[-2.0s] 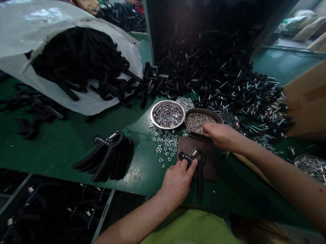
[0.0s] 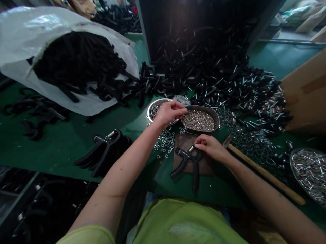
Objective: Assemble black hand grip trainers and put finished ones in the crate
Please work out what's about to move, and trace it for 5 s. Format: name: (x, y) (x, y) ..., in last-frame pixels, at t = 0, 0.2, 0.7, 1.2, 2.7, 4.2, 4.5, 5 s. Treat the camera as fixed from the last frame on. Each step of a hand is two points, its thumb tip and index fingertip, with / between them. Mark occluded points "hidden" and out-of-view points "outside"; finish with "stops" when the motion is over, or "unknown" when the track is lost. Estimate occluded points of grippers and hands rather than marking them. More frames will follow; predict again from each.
wooden-handled hammer: (257, 167) (257, 167) (258, 167) (256, 169) (246, 163) (255, 187) (259, 186) (226, 163)
left hand: (187, 111)/(184, 111) (189, 141)/(186, 141) (196, 160)/(193, 159) (197, 160)/(194, 156) (198, 160)/(195, 158) (188, 169)/(185, 163) (187, 168)/(184, 165) (187, 166)/(184, 164)
right hand: (195, 145)/(195, 146) (196, 146)/(195, 146) (233, 153)/(233, 148) (241, 159)/(240, 156) (244, 163)/(237, 150) (242, 187)/(230, 170) (238, 183)/(227, 164) (225, 163)/(217, 149)

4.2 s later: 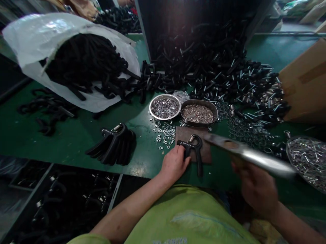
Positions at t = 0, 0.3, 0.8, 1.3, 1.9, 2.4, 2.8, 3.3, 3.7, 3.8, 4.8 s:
black hand grip trainer: (193, 150) (193, 150) (192, 151) (110, 133) hidden hidden hidden hidden hidden hidden hidden
stack of black hand grip trainers: (113, 144) (113, 144) (113, 144) (113, 144) (110, 144) (100, 153) (112, 154) (72, 187) (69, 216) (74, 210) hidden
wooden-handled hammer: (244, 163) (249, 161) (223, 149) (230, 153) hidden hidden hidden hidden hidden hidden (249, 156)
left hand: (188, 157)/(185, 152) (187, 156)/(184, 154) (187, 155)/(184, 153) (106, 136)/(104, 135) (99, 130)/(112, 142) (115, 171)/(118, 154) (128, 166)/(128, 155) (82, 197)/(81, 188) (63, 208)/(74, 205) (68, 205)/(80, 200) (81, 191)/(68, 197)
right hand: (236, 166)/(225, 153) (232, 164)/(222, 148) (222, 150)/(215, 137) (208, 149)/(205, 140) (106, 129)/(114, 130) (98, 169)/(95, 139) (105, 173)/(116, 134) (86, 197)/(74, 162) (107, 183)/(99, 160) (107, 182)/(99, 159) (109, 184)/(103, 163)

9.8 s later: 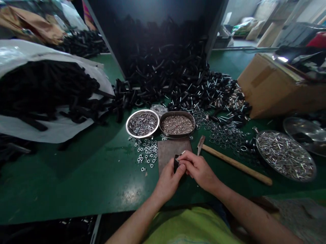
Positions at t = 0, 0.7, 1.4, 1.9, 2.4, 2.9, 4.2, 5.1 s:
black grip handle with slotted head: (177, 166) (163, 168) (166, 166) (159, 168) (163, 159) (168, 163) stops
small steel spring: (181, 156) (165, 155) (159, 153) (151, 153) (163, 143) (172, 153) hidden (176, 157)
adjusting screw with black knob: hidden (221, 119) (172, 163) (165, 162) (169, 158) (170, 169) stops
left hand: (185, 164)/(183, 167) (160, 151)/(165, 158) (162, 159)/(165, 160) (155, 159)/(158, 163) (174, 161)/(157, 151) (174, 172)/(166, 156) (173, 172)/(167, 156) (173, 175)/(168, 157)
right hand: (181, 162)/(177, 164) (218, 122)/(218, 122) (172, 159)/(168, 156) (167, 163)/(164, 156) (168, 152)/(169, 157) (145, 122)/(147, 123) (171, 159)/(162, 155) (178, 158)/(178, 155)

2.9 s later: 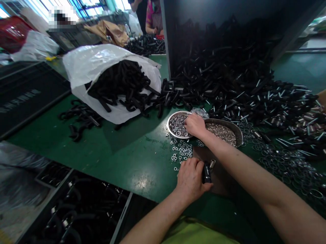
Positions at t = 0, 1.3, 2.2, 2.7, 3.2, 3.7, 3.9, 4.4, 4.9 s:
black grip handle with slotted head: (205, 174) (205, 174) (205, 174) (206, 173) (207, 174) (206, 172) (201, 165) (194, 173) (204, 179)
small steel spring: (212, 164) hidden (215, 170) (217, 172) (218, 172) (216, 171) (214, 165) (196, 152) (212, 158)
left hand: (211, 185)/(205, 165) (210, 185)/(205, 165) (210, 189)/(207, 167) (211, 187)/(206, 167) (212, 186)/(211, 165) (213, 185)/(209, 163) (213, 175)/(204, 157) (187, 155)/(195, 162) (204, 167)/(207, 164)
right hand: (186, 124)/(187, 125) (211, 171)/(201, 163) (216, 172)/(217, 168) (260, 184)/(266, 180) (220, 129)/(215, 130) (194, 116)/(195, 115) (197, 113)/(195, 113) (215, 147)/(215, 146) (212, 173)/(215, 168)

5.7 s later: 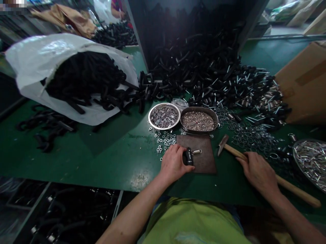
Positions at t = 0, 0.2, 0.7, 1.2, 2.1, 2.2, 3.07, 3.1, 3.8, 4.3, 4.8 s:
wooden-handled hammer: (261, 169) (245, 154) (228, 169) (248, 158) (248, 158) (248, 158) (248, 158) (248, 158) (248, 158) (248, 158) hidden
black grip handle with slotted head: (187, 157) (187, 157) (188, 158) (191, 153) (205, 158) (201, 159) (198, 172) (198, 172) (196, 177) (193, 173) (192, 172)
small steel spring: (197, 152) (197, 152) (198, 147) (198, 142) (201, 143) (198, 141) (198, 150) (196, 150) (194, 159) (191, 154) (191, 152)
black hooked grip handle: hidden hidden hidden hidden (123, 111) (144, 131) (183, 160) (182, 160) (182, 169) (180, 167) (179, 165)
adjusting screw with black knob: (191, 163) (190, 162) (191, 163) (199, 156) hidden hidden (206, 163) (206, 163) (204, 164) stops
left hand: (193, 169)/(187, 151) (193, 169)/(187, 152) (193, 169)/(187, 152) (201, 162)/(188, 149) (131, 114)/(128, 108) (152, 130)/(148, 123) (203, 170)/(183, 143) (202, 171)/(183, 142) (199, 181)/(184, 152) (187, 148)/(185, 138) (166, 124)/(165, 123)
right hand: (239, 158)/(242, 156) (241, 159)/(233, 152) (222, 164)/(212, 156) (222, 160)/(219, 146) (201, 149)/(198, 149) (199, 147)/(196, 147) (206, 156)/(201, 155) (205, 155)/(201, 155) (190, 162)/(193, 165) (189, 145)/(192, 146) (166, 117)/(167, 118)

